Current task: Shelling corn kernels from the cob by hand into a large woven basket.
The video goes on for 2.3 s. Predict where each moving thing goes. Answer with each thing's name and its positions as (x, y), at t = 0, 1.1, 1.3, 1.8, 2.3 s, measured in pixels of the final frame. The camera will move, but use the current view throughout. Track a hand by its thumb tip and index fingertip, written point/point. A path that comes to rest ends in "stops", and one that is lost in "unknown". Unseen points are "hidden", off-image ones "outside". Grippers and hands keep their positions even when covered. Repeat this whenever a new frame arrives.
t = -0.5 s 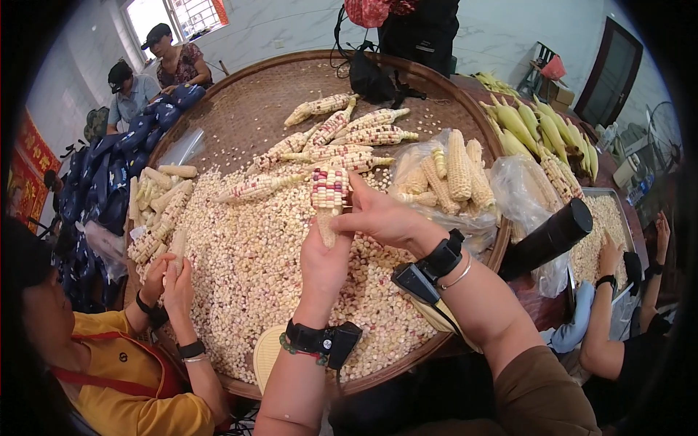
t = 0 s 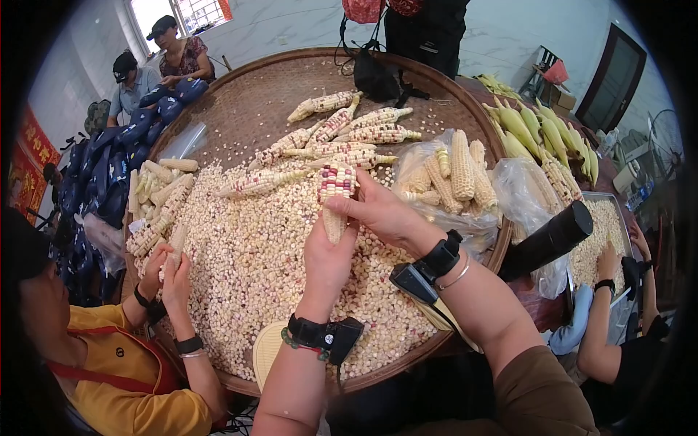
partly shelled white and purple corn cob: (337, 192) (328, 190) (324, 190) (324, 186) (318, 186)
left hand: (351, 222)/(345, 214) (348, 223)/(345, 228) (344, 223)/(343, 230) (336, 224)/(337, 231) (331, 223)/(332, 234)
right hand: (328, 201)/(331, 174) (330, 207)/(337, 167) (324, 198)/(334, 174) (315, 202)/(322, 175) (316, 202)/(317, 168)

